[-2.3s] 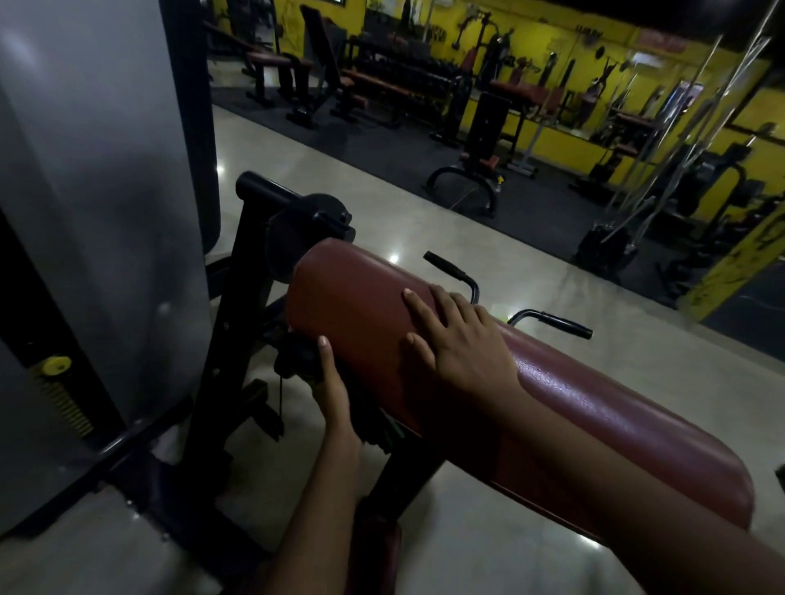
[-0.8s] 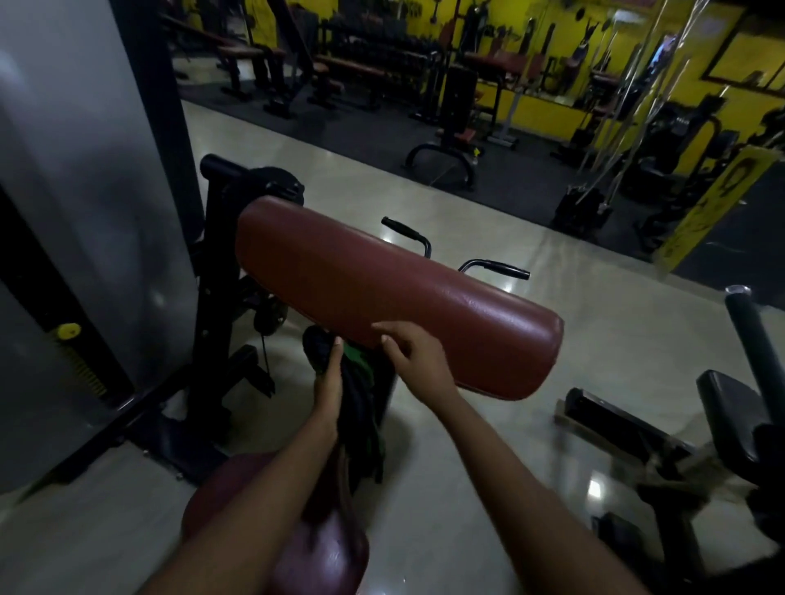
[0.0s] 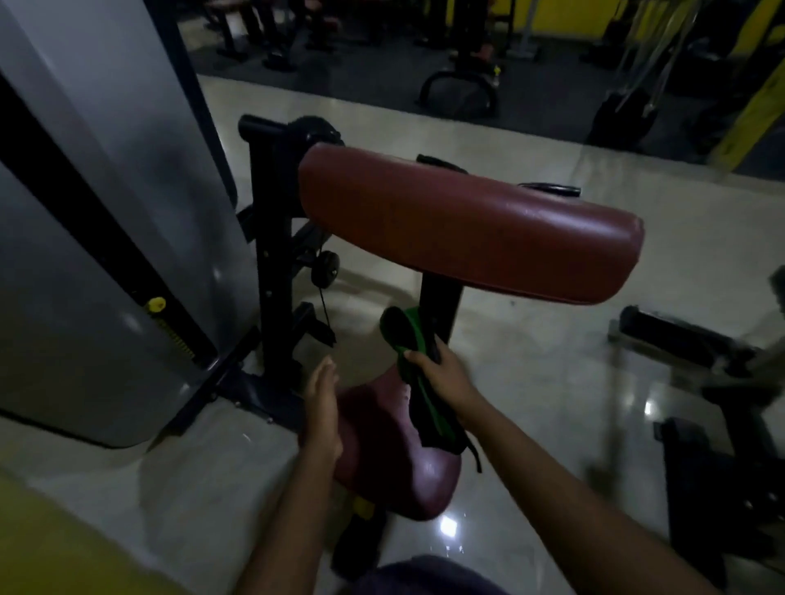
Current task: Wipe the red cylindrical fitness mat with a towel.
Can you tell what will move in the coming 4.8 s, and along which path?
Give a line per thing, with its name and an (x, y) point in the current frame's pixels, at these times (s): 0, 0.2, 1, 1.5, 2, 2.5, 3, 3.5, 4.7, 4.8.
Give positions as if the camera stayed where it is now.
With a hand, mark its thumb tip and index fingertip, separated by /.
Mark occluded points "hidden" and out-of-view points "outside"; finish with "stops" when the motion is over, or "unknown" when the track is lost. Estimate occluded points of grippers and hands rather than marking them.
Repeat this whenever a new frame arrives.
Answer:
green and black towel: (424, 380) (423, 415) (416, 461) (375, 430) (344, 416) (396, 397) (418, 364) (448, 434) (343, 449) (344, 447)
left hand: (331, 374)/(330, 363) (328, 450)/(325, 438) (353, 513)/(368, 483) (363, 495)/(360, 490) (362, 486)/(357, 487) (358, 460)/(355, 481) (358, 460)/(358, 479) (359, 461)/(354, 481) (356, 511)/(362, 490) (355, 505)/(360, 491)
right hand: (401, 354)/(410, 335) (398, 405)/(399, 380) (401, 498)/(375, 472) (364, 462)/(339, 448) (327, 443)/(305, 428) (383, 422)/(365, 403) (407, 357)/(417, 343) (437, 433)/(432, 405) (343, 491)/(317, 479) (355, 493)/(328, 488)

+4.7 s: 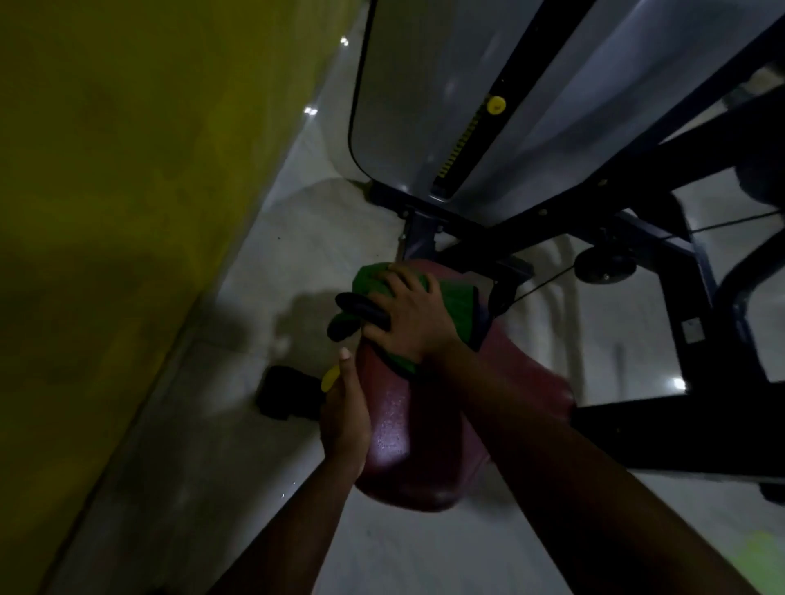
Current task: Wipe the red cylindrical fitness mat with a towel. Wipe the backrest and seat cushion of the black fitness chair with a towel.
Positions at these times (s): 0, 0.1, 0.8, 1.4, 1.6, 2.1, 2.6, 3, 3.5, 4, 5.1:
green and black towel: (411, 317) (413, 317) (462, 293) (540, 398) (538, 414) (463, 469) outside hidden hidden hidden hidden
left hand: (338, 350)/(359, 362) (345, 346)/(358, 359) (401, 316)/(379, 347) (397, 319)/(373, 344) (396, 320)/(371, 343) (391, 328)/(366, 353) (528, 590)/(488, 520) unknown
right hand: (361, 324)/(364, 296) (360, 342)/(357, 313) (430, 276)/(445, 246) (537, 355)/(542, 362) (550, 379)/(583, 401) (436, 441)/(495, 426) outside unknown

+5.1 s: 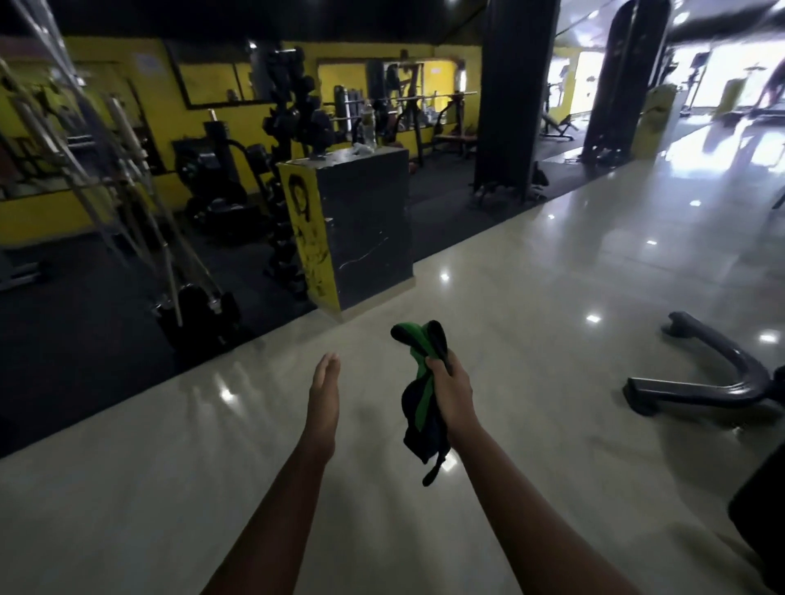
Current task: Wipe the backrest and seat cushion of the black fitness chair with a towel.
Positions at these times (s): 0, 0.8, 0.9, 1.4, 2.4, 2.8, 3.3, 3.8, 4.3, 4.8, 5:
green and black towel: (424, 393) (506, 227) (525, 218) (582, 183) (682, 143) (716, 133) (781, 123) outside outside outside outside
left hand: (339, 352)/(332, 345) (471, 195)/(472, 198) (491, 190)/(493, 192) (557, 159)/(559, 162) (666, 124)/(668, 127) (701, 115)/(705, 118) (766, 107)/(772, 110) outside outside outside outside
right hand: (431, 355)/(425, 346) (515, 208)/(517, 206) (533, 200)/(536, 200) (591, 168)/(592, 167) (691, 130)/(696, 131) (726, 121)/(731, 121) outside outside outside outside outside

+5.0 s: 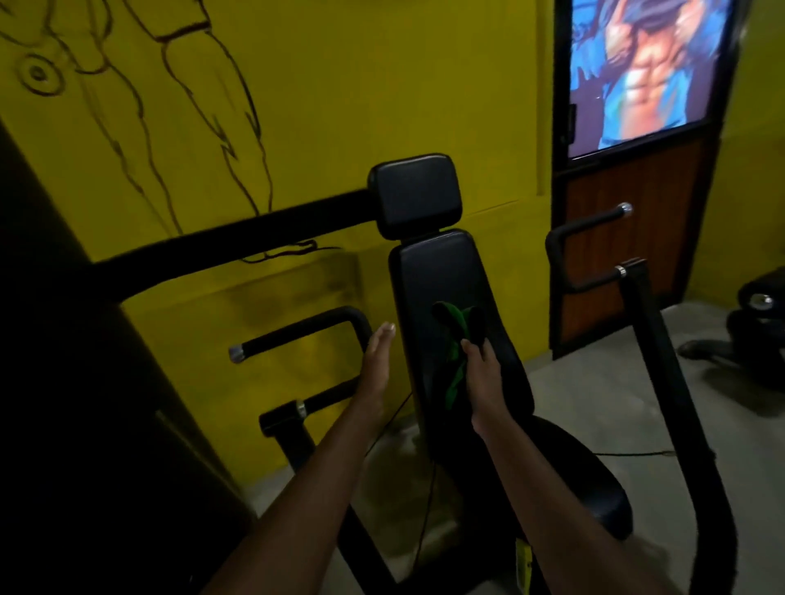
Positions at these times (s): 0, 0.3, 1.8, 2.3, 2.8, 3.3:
green and black towel: (454, 362) (438, 311) (429, 256) (437, 274) (453, 310) (473, 298)
left hand: (393, 326)/(387, 319) (392, 273)/(388, 270) (400, 260)/(388, 257) (404, 261)/(391, 256) (410, 265)/(384, 262) (408, 275)/(388, 268)
right hand: (462, 338)/(469, 329) (446, 294)/(457, 291) (420, 261)/(424, 242) (416, 264)/(432, 262) (439, 298)/(454, 300) (459, 290)/(476, 288)

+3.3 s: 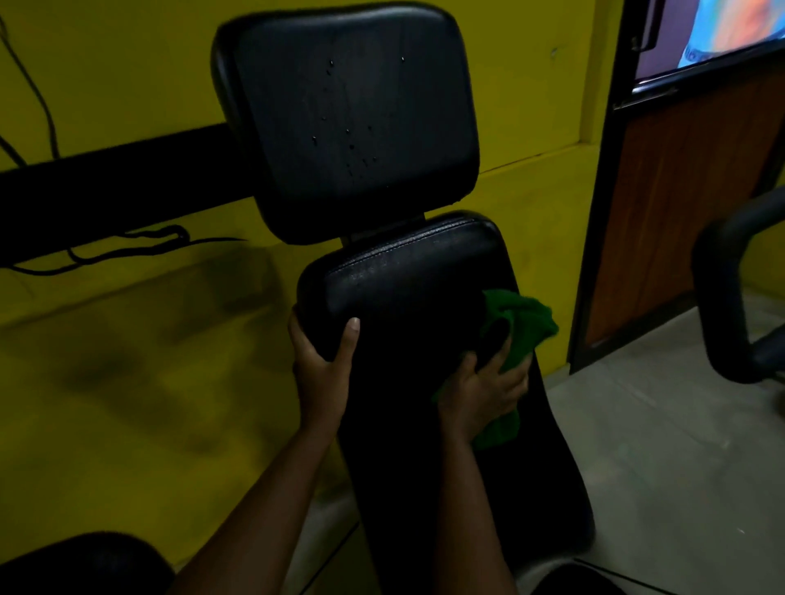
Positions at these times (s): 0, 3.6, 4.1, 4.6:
green and black towel: (500, 362) hidden hidden (454, 517)

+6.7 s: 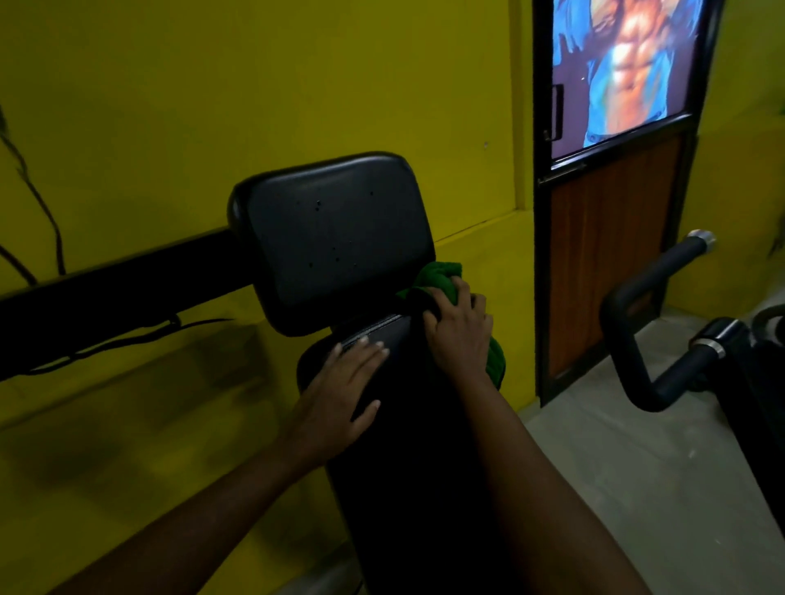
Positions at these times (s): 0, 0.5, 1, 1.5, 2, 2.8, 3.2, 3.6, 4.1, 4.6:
green and black towel: (454, 317) (464, 330) (463, 326) (526, 477) (517, 450) (554, 532) (558, 542) (546, 508) (524, 542) outside
left hand: (382, 395)/(385, 347) (400, 395)/(409, 346) (399, 394)/(411, 345) (456, 453)/(470, 407) (471, 465)/(481, 418) (512, 527)/(531, 482) (515, 527)/(532, 485) (517, 525)/(530, 481) (484, 485)/(495, 472) (348, 590)/(395, 577)
right hand: (434, 311)/(439, 288) (448, 294)/(450, 287) (455, 296)/(455, 289) (518, 431)/(510, 426) (512, 414)/(504, 408) (551, 489)/(541, 491) (554, 497)/(546, 511) (538, 460)/(534, 467) (525, 471)/(508, 468) outside/(380, 578)

